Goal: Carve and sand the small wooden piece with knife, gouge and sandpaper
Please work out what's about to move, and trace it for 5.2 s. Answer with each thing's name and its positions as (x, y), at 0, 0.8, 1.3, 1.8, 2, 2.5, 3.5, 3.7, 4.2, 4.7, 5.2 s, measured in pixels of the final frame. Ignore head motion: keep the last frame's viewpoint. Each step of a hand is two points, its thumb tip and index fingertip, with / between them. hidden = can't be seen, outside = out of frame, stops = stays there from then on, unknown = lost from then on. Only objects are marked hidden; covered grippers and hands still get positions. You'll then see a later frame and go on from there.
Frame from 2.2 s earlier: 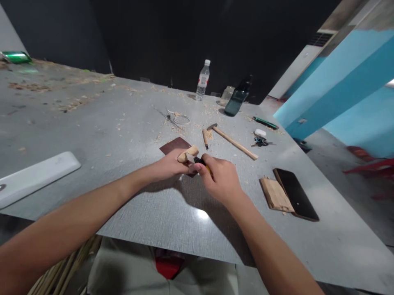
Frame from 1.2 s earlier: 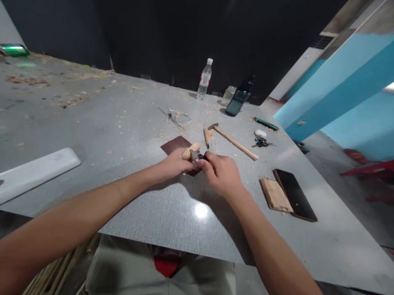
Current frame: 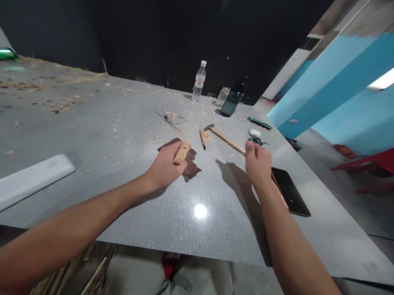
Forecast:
small carved wooden piece: (182, 152) (185, 156) (187, 152) (183, 153) (181, 153) (184, 155) (185, 152) (184, 157) (185, 157) (184, 161) (183, 157)
yellow and black utility knife: (188, 168) (190, 167) (200, 161) (237, 141) (196, 159) (187, 168) (201, 161) (200, 162) (191, 164) (188, 168) (189, 169)
left hand: (182, 162)/(186, 159) (184, 167)/(183, 158) (198, 165)/(189, 156) unknown
right hand: (236, 140)/(234, 155) (184, 169)/(188, 181) (196, 163)/(199, 167) (228, 145)/(229, 160) (198, 160)/(206, 171) (181, 170)/(189, 181) (194, 163)/(202, 168) (195, 162)/(204, 170) (187, 165)/(193, 178) (186, 167)/(192, 183) (188, 169)/(195, 185)

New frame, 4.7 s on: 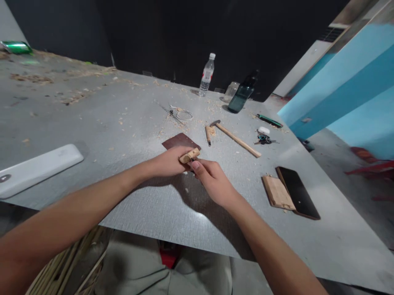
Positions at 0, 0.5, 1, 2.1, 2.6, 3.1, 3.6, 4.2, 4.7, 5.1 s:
small carved wooden piece: (189, 155) (189, 151) (189, 154) (192, 150) (185, 143) (190, 154) (192, 152) (191, 152) (190, 146) (169, 125)
yellow and black utility knife: (193, 162) (194, 163) (193, 164) (203, 156) (199, 155) (195, 161) (209, 155) (193, 161) (201, 158) (237, 142)
left hand: (194, 168)/(190, 165) (196, 168)/(190, 162) (197, 169)/(188, 163) (194, 170)/(194, 162) (189, 162)/(189, 154) (198, 166)/(189, 163) (196, 169)/(193, 165) (192, 162)/(189, 155) (195, 158)/(185, 146) (174, 139)/(173, 131)
right hand: (191, 160)/(197, 177) (193, 162)/(199, 180) (191, 164)/(198, 181) (200, 156)/(206, 169) (197, 157)/(203, 171) (191, 162)/(196, 176) (203, 156)/(209, 166) (188, 163)/(196, 177) (196, 160)/(203, 169) (224, 143)/(226, 159)

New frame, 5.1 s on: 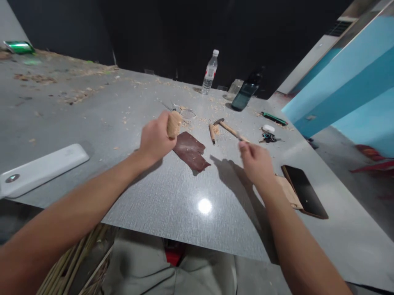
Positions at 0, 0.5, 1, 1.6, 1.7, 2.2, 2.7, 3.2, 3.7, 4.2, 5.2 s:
small carved wooden piece: (174, 125) (190, 143) (193, 146) (174, 126) (163, 117) (192, 147) (194, 150) (195, 151) (194, 149) (194, 151) (198, 154)
yellow and black utility knife: (243, 142) (200, 159) (201, 158) (236, 145) (253, 138) (198, 161) (198, 163) (199, 163) (220, 149) (199, 160) (208, 161)
left hand: (178, 139)/(177, 131) (186, 149)/(183, 138) (190, 149)/(185, 140) (175, 134)/(172, 128) (168, 129)/(168, 125) (195, 158)/(196, 151) (192, 160)/(192, 149) (194, 161)/(193, 147) (194, 157)/(196, 153) (199, 162)/(195, 159) (206, 164)/(199, 166)
right hand: (230, 143)/(231, 160) (196, 159)/(203, 174) (197, 160)/(197, 170) (230, 144)/(233, 159) (240, 139)/(241, 157) (195, 163)/(199, 177) (195, 164)/(198, 178) (196, 164)/(203, 178) (223, 148)/(227, 159) (197, 160)/(201, 176) (201, 162)/(206, 172)

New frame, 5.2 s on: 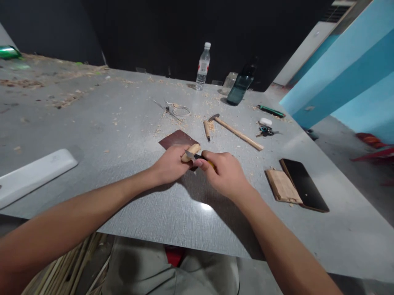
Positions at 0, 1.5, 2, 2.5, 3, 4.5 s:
yellow and black utility knife: (202, 158) (226, 139) (192, 157) (213, 140) (194, 156) (204, 147)
left hand: (199, 161)/(193, 164) (189, 161)/(190, 162) (191, 158)/(188, 154) (195, 161)/(191, 162) (192, 159)/(187, 158) (197, 160)/(193, 164)
right hand: (194, 159)/(201, 169) (226, 141)/(228, 154) (187, 158)/(191, 173) (216, 140)/(218, 152) (188, 157)/(192, 174) (203, 148)/(207, 155)

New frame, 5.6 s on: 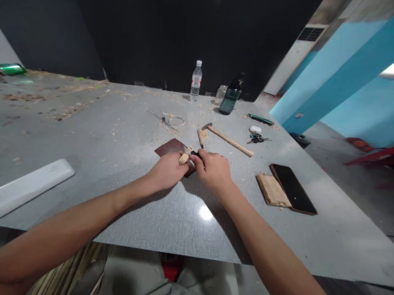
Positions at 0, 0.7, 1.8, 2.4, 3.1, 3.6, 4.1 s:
small carved wooden piece: (184, 158) (177, 156) (179, 157) (153, 136) (177, 162) (176, 163) (140, 133)
yellow and black utility knife: (195, 154) (192, 157) (183, 165) (204, 152) (179, 170) (179, 174) hidden
left hand: (188, 165)/(184, 170) (181, 171)/(180, 170) (179, 167)/(177, 165) (158, 143)/(152, 140) (173, 169)/(174, 163) (176, 172)/(171, 165) (158, 146)/(153, 139)
right hand: (190, 155)/(196, 161) (189, 160)/(188, 167) (181, 166)/(189, 182) (205, 150)/(209, 166) (173, 172)/(181, 184) (174, 175)/(183, 185) (230, 138)/(228, 155)

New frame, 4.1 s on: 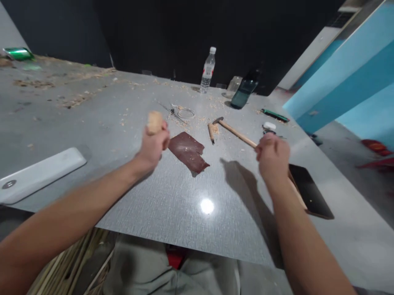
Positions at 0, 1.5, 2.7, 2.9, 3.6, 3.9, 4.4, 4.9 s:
small carved wooden piece: (155, 123) (186, 150) (185, 147) (186, 149) (188, 152) (189, 154) (191, 157) (145, 116)
yellow and black utility knife: hidden (225, 162) (208, 155) (197, 164) (199, 165) (198, 166) (196, 166) (239, 140)
left hand: (172, 137)/(167, 130) (195, 167)/(193, 160) (192, 162)/(190, 158) (191, 159)/(188, 158) (190, 162)/(186, 157) (193, 164)/(189, 160) (191, 164)/(189, 164) (174, 122)/(166, 133)
right hand: (251, 133)/(246, 151) (222, 145)/(225, 145) (202, 158)/(200, 151) (194, 166)/(189, 165) (195, 165)/(199, 175) (194, 167)/(194, 173) (195, 168)/(190, 170) (237, 140)/(236, 157)

